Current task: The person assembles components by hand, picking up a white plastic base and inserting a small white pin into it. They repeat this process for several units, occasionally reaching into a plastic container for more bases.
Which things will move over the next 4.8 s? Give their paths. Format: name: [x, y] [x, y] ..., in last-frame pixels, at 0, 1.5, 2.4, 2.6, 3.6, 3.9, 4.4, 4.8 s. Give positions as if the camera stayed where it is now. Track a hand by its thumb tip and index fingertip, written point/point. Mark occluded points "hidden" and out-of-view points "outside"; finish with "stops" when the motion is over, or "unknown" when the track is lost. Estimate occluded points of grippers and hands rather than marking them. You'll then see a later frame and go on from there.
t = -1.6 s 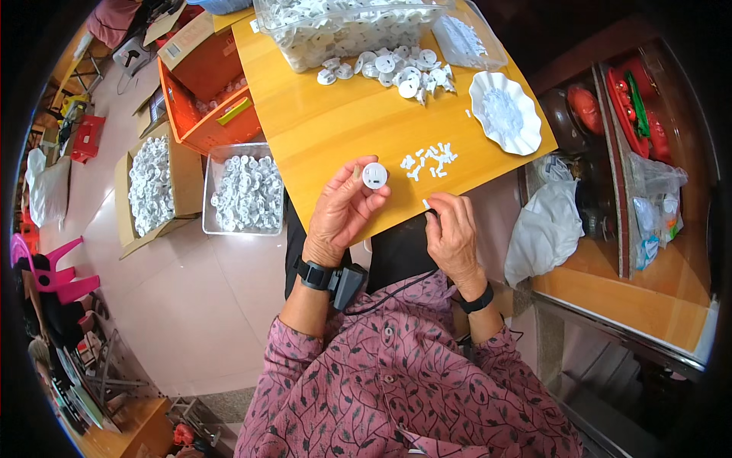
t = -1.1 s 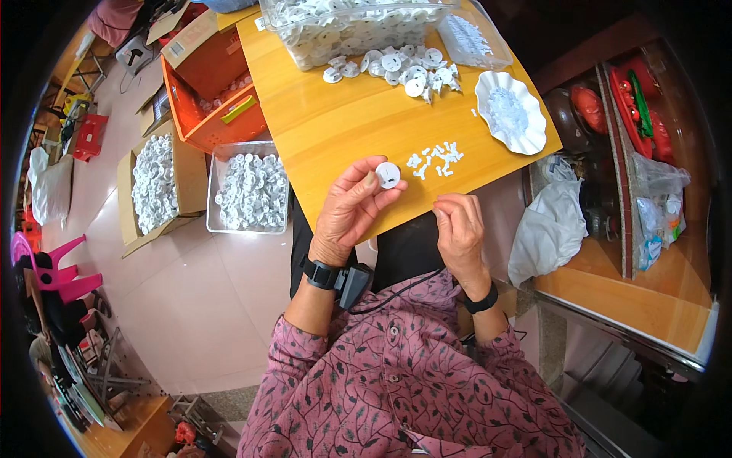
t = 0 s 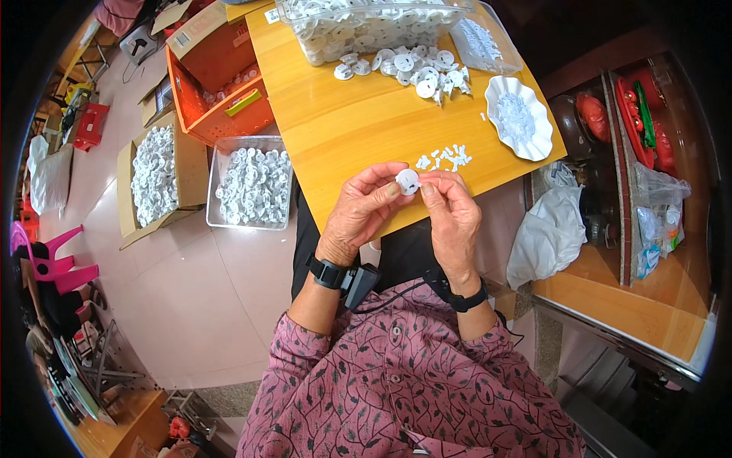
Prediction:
white round plastic base: hidden [407, 183] [408, 184] [408, 184] [406, 186] [339, 171] hidden hidden
right hand: [426, 186]/[424, 184] [421, 187]/[427, 185] [424, 189]/[427, 184] [423, 188]/[427, 185] [416, 186]/[421, 186] [433, 183]/[435, 184] [446, 194]/[446, 187] [437, 199]/[435, 187]

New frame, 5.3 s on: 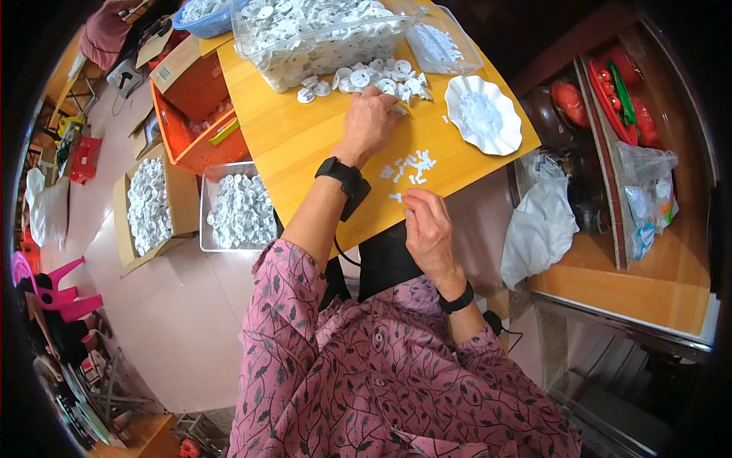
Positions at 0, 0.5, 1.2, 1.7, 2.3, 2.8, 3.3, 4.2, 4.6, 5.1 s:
white round plastic base: hidden hidden [354, 191] [349, 193] [349, 190] [350, 191] [358, 197] [364, 203] stops
left hand: [393, 114]/[396, 102] [381, 128]/[375, 128] [341, 185]/[355, 179] [339, 188]/[352, 180] [340, 186]/[354, 176] [340, 188]/[354, 178] [360, 207]/[363, 180] [371, 214]/[373, 190] stops
right hand: [413, 211]/[412, 202] [411, 216]/[411, 210] [401, 202]/[402, 199] [399, 223]/[390, 208] [395, 235]/[388, 210] [390, 238]/[384, 228] [393, 211]/[393, 204] [383, 200]/[381, 197] stops

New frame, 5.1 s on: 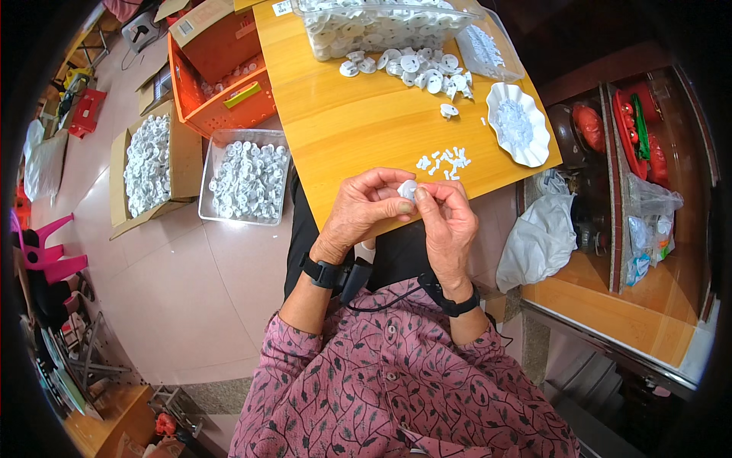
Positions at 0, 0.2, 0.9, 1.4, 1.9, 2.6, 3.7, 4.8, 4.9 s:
white round plastic base: [407, 190] [407, 190] [409, 192] [407, 192] [407, 191] [291, 158] hidden hidden hidden
white round plastic base: [448, 111] [448, 111] [448, 111] [448, 111] [448, 111] [448, 111] [448, 111] [401, 159] [402, 160]
left hand: [407, 204]/[409, 177] [407, 204]/[409, 177] [409, 204]/[411, 180] [408, 205]/[410, 180] [408, 205]/[410, 181] [286, 161]/[288, 149] [411, 169]/[409, 162] [395, 162]/[397, 144] [396, 164]/[398, 146]
right hand: [421, 193]/[422, 190] [420, 194]/[423, 191] [421, 194]/[424, 191] [421, 194]/[426, 194] [424, 193]/[422, 193] [436, 200]/[437, 199] [457, 137]/[454, 109] [437, 207]/[437, 197] [429, 213]/[433, 196]

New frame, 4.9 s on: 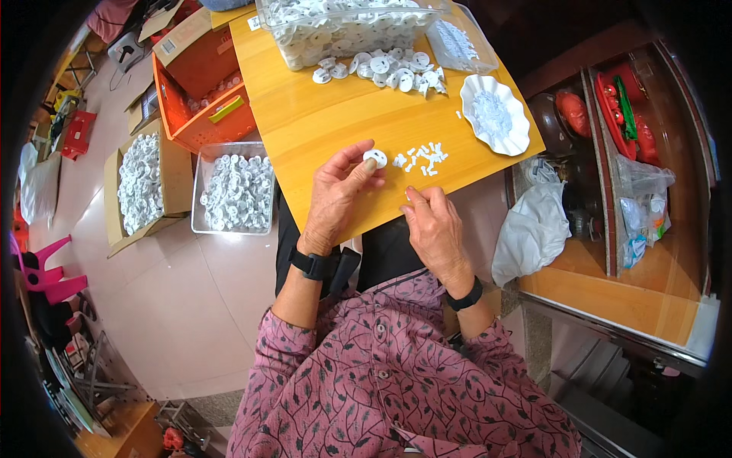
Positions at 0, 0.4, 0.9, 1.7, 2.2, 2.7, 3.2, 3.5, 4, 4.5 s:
white round plastic base: [375, 159] [377, 162] [385, 178] [384, 174] [383, 178] [382, 175] stops
small white pin: [407, 195] [407, 198] [407, 201] [407, 191] [411, 185] [408, 178] [409, 177] [410, 174] [395, 174] [395, 176]
left hand: [371, 164]/[372, 146] [373, 167]/[375, 149] [375, 181]/[382, 160] [368, 172]/[383, 157] [369, 171]/[384, 156] [369, 170]/[381, 155] [371, 173]/[383, 158] [370, 174]/[382, 156] [372, 178]/[382, 156] [374, 180]/[381, 156]
right hand: [409, 210]/[412, 193] [406, 219]/[408, 203] [410, 205]/[409, 197] [410, 191]/[406, 184] [415, 186]/[413, 173] [411, 182]/[406, 175] [407, 181]/[405, 171] [409, 180]/[409, 171] [398, 181]/[398, 174] [398, 181]/[402, 175]

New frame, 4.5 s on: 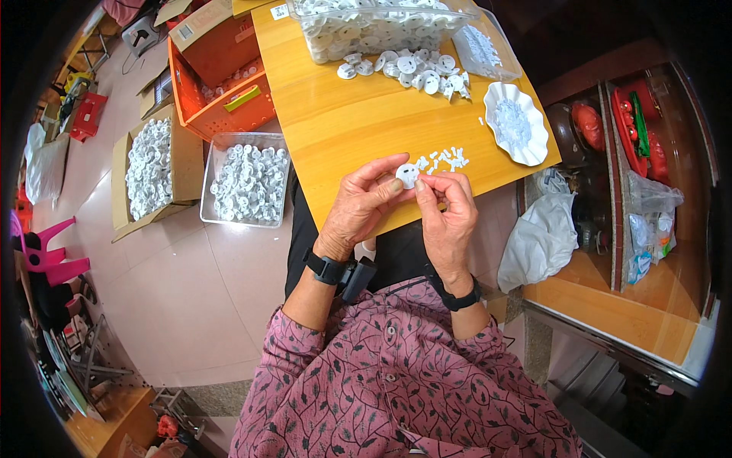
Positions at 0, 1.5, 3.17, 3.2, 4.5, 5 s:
left hand: [397, 182]/[404, 157] [405, 189]/[405, 164] [407, 190]/[408, 168] [407, 190]/[408, 168] [236, 162]/[237, 161] [350, 76]/[353, 60]
right hand: [421, 184]/[425, 179] [421, 186]/[425, 183] [422, 184]/[424, 184] [423, 184]/[424, 185] [436, 220]/[429, 203] [434, 217]/[433, 214]

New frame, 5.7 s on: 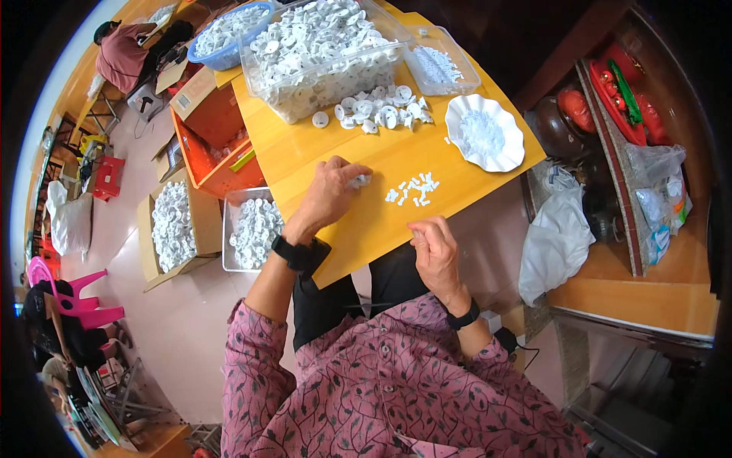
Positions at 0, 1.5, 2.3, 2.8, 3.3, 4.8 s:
white round plastic base: [353, 183] [366, 224] [367, 225] [371, 227] stops
left hand: [354, 189]/[365, 171] [349, 226]/[363, 216] [354, 227]/[369, 214] [359, 228]/[374, 217] [364, 231]/[375, 219] [361, 224]/[378, 221]
right hand: [420, 232]/[415, 226] [385, 232]/[390, 218] [384, 230]/[388, 218] [385, 232]/[385, 221] [386, 232]/[387, 222] [384, 232]/[386, 238]

